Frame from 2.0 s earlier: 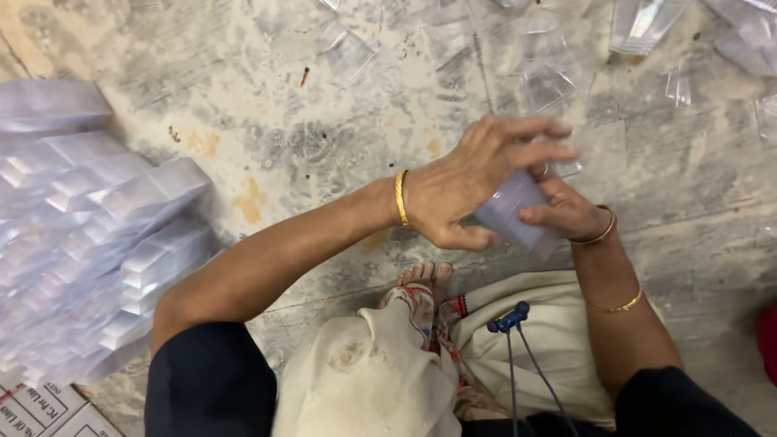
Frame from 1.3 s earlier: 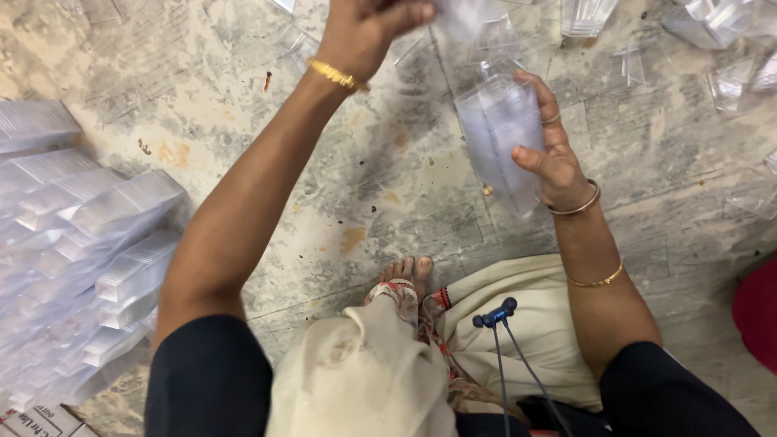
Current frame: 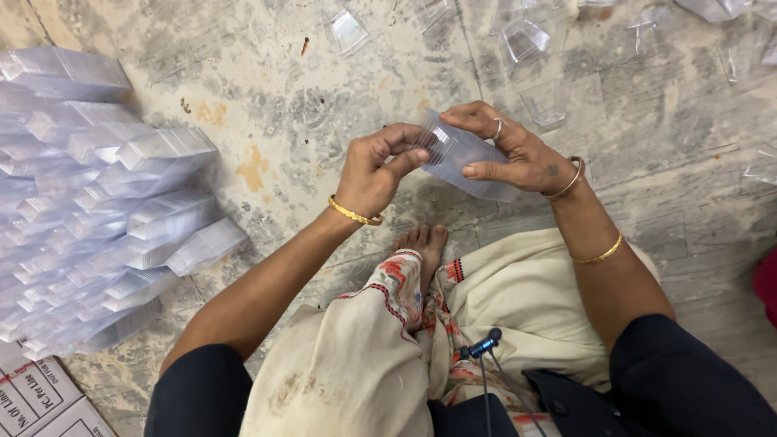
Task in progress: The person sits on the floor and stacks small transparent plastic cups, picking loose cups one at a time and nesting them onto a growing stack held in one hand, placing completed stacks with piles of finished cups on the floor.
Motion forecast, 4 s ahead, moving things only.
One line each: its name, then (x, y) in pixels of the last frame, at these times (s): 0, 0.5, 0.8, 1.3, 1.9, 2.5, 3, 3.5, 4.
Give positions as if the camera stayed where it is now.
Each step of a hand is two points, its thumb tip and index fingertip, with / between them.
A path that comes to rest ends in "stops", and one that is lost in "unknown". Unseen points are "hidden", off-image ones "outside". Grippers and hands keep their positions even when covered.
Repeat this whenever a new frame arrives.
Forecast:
stack of nested clear plastic cups: (467, 158) (462, 155) (463, 154) (471, 157) (475, 142) (449, 156) (446, 150) (459, 157) (459, 140)
tall stack of clear plastic cups: hidden hidden hidden (392, 112) (358, 111) (355, 111) (355, 111) (355, 111) (352, 118)
left hand: (421, 153)/(429, 136) (414, 145)/(420, 125) (428, 162)/(422, 123) (411, 155)/(399, 145) (361, 140)/(380, 124) (421, 159)/(425, 138) (437, 167)/(427, 145) (419, 155)/(403, 134) (350, 152)/(382, 117)
right hand: (467, 176)/(445, 124) (467, 175)/(445, 127) (467, 171)/(451, 117) (461, 172)/(448, 124) (464, 153)/(455, 99) (449, 170)/(437, 130) (451, 162)/(458, 128) (455, 155)/(461, 130) (468, 150)/(458, 106)

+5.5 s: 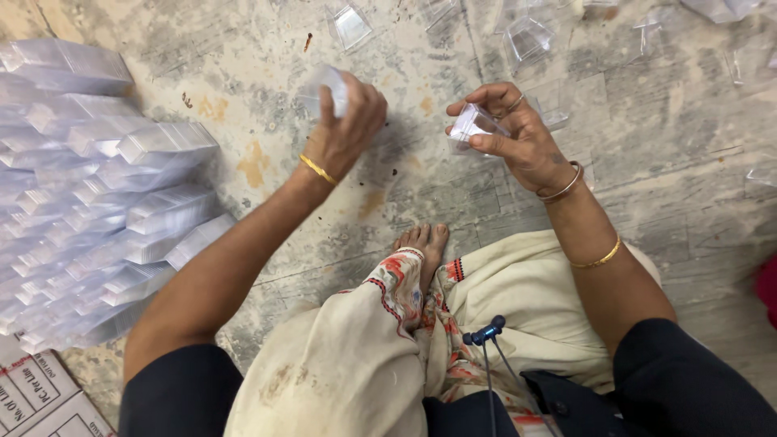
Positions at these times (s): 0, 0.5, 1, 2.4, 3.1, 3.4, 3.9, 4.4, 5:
stack of nested clear plastic cups: (477, 127) (479, 131) (514, 103) (521, 105) (524, 147) (585, 153) (540, 172) (596, 176) (521, 156)
tall stack of clear plastic cups: (328, 95) (268, 131) (201, 158) stops
small clear plastic cup: (529, 39) (529, 39) (529, 39) (529, 39) (529, 39) (520, 84) (508, 145) hidden hidden
left hand: (355, 119)/(368, 93) (288, 141)/(233, 120) (268, 157)/(237, 165) (452, 30)/(428, 1) (502, 122)/(511, 74) unknown
right hand: (473, 139)/(474, 98) (477, 143)/(477, 102) (506, 117)/(526, 62) (507, 111)/(529, 62) (504, 173)/(528, 104) (586, 154)/(610, 118) (512, 198)/(539, 135) (572, 188)/(630, 140) (553, 181)/(574, 136)

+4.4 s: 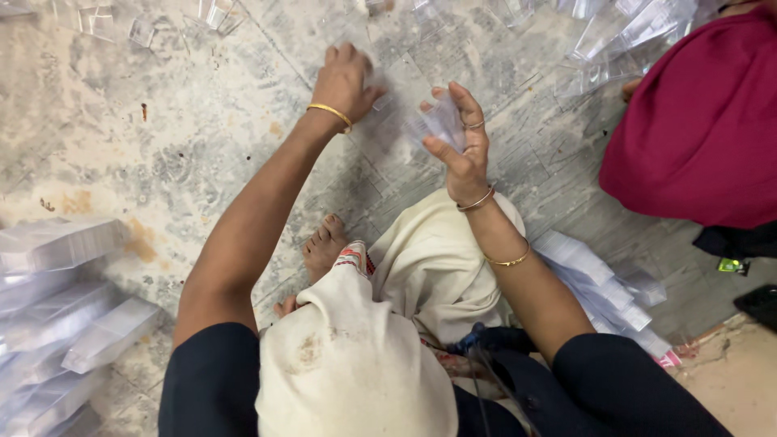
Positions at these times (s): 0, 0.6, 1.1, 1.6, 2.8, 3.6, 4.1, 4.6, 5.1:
stack of nested clear plastic cups: (439, 126) (381, 133) (292, 154) (294, 155) (406, 131) (399, 136) (385, 138) (405, 136) (398, 152)
left hand: (384, 78)/(375, 54) (376, 161)/(383, 140) (294, 177)/(297, 162) (294, 179)/(296, 165) (360, 12)/outside (303, 44)/(310, 32) (363, 92)/(369, 86) (357, 86)/(366, 81) (375, 123)/(376, 134)
right hand: (425, 144)/(452, 86) (411, 144)/(416, 100) outside outside (410, 119)/(412, 87) (387, 135)/(402, 84) (386, 154)/(401, 95) (435, 111)/(416, 81) (391, 155)/(409, 95)

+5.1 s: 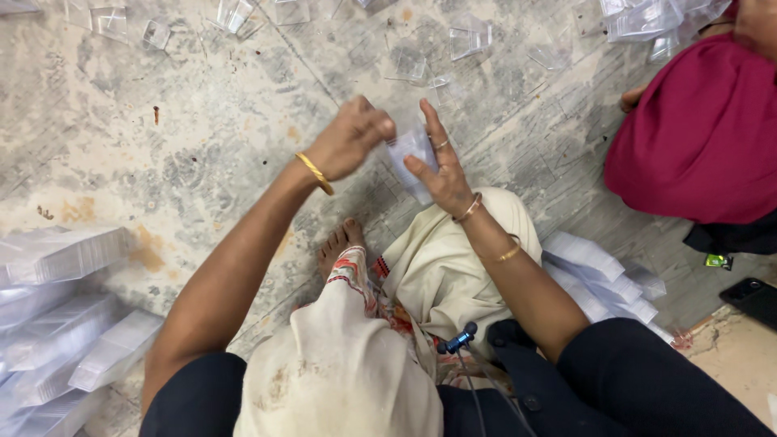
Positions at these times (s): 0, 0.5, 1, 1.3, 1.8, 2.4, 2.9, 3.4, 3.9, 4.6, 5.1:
stack of nested clear plastic cups: (413, 158) (433, 171) (426, 183) (412, 207) (405, 231) (423, 179) (445, 177) (420, 180) (395, 193) (365, 200) (371, 191)
short stack of clear plastic cups: hidden hidden hidden hidden hidden hidden hidden hidden hidden (295, 184) (226, 149)
small clear plastic cup: (470, 40) (470, 40) (470, 40) (470, 40) (470, 40) (470, 40) (470, 40) (408, 140) hidden hidden hidden
small clear plastic cup: (407, 67) (407, 67) (417, 96) hidden hidden hidden hidden hidden hidden hidden hidden
left hand: (392, 129)/(390, 141) (411, 50)/(400, 44) (427, 106)/(432, 107) (416, 93)/(429, 85) (384, 115)/(407, 83) (407, 147)/(418, 141) (485, 87)/(478, 53) (403, 149)/(410, 115) (358, 183)/(355, 135) (331, 197)/(317, 194) (264, 166)/(265, 130)
right hand: (406, 161)/(424, 103) (429, 171)/(443, 123) (421, 201)/(432, 148) (409, 228)/(409, 175) (409, 255)/(391, 203) (412, 205)/(447, 145) (444, 184)/(465, 135) (418, 196)/(423, 143) (404, 212)/(388, 167) (368, 213)/(361, 177) (375, 202)/(358, 161)

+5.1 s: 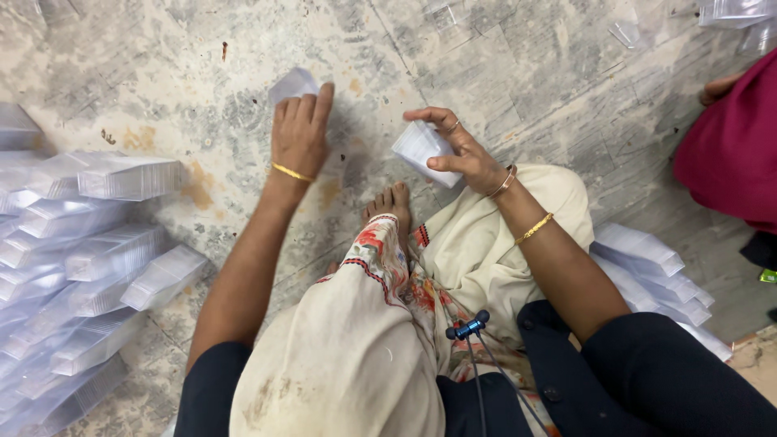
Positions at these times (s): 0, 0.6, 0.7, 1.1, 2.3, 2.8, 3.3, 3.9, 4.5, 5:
stack of nested clear plastic cups: (427, 153) (422, 155) (417, 152) (421, 150) (433, 149) (435, 140) (444, 135) (465, 118) (457, 127) (461, 129)
short stack of clear plastic cups: (293, 90) (289, 99) (289, 99) (289, 99) (276, 97) stops
left hand: (320, 118)/(329, 79) (399, 155)/(403, 144) (388, 149)/(392, 137) (409, 160)/(409, 145) (287, 120)/(287, 68) (356, 40)/(372, 9) (368, 24)/outside (446, 58)/(443, 43) unknown
right hand: (431, 164)/(418, 120) (422, 167)/(414, 133) (423, 164)/(415, 132) (428, 159)/(424, 122) (430, 160)/(432, 101) (431, 156)/(442, 98) (436, 152)/(444, 100) (463, 120)/(474, 83) (456, 132)/(463, 92) (461, 134)/(466, 95)

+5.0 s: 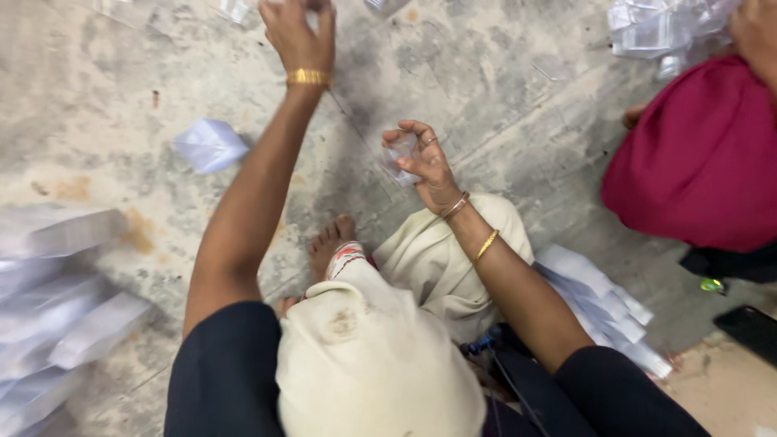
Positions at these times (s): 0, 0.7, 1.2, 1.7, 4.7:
stack of nested clear plastic cups: (402, 158) (401, 145) (367, 169) (371, 172) (366, 102)
right hand: (400, 164)/(404, 124) (392, 153)/(398, 110) (366, 192)/(361, 142) (367, 202)/(357, 147) (350, 123)/(358, 73)

